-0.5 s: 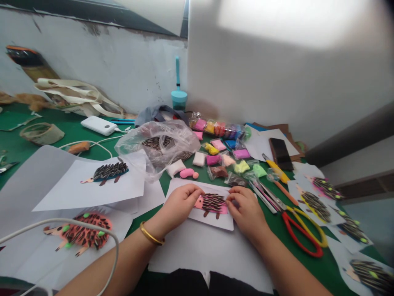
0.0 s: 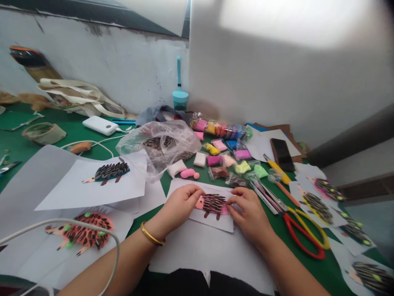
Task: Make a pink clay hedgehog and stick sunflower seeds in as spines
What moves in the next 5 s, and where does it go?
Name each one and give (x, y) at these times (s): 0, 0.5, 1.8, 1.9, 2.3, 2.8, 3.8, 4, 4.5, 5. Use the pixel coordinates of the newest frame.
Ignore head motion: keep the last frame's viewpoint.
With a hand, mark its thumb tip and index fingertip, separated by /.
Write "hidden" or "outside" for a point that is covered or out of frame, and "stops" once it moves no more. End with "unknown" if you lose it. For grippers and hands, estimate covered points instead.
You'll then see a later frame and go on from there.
handful of sunflower seeds: hidden hidden (192, 203) (192, 203) (191, 203) (201, 206) (187, 197) stops
single sunflower seed: hidden hidden hidden hidden hidden (227, 204) (232, 194) (226, 201) stops
left hand: (202, 191)/(205, 197) (201, 203)/(207, 200) (202, 190)/(206, 188) (202, 190)/(206, 188) (201, 189)/(206, 188) (203, 190)/(214, 194) (192, 182)/(198, 181) stops
right hand: (230, 204)/(228, 205) (229, 202)/(225, 202) (229, 202)/(225, 201) (228, 202)/(225, 201) (227, 202)/(224, 203) (236, 207)/(232, 207) (237, 196)/(232, 195) (232, 201)/(230, 203) (230, 202)/(227, 204) (228, 201)/(226, 203)

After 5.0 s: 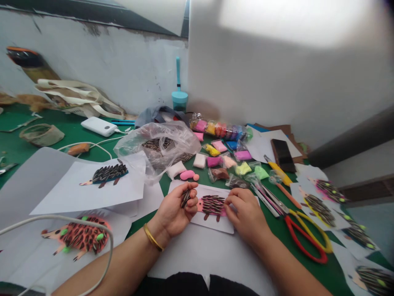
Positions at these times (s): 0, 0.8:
left hand: (192, 185)/(195, 186) (210, 241)/(221, 232)

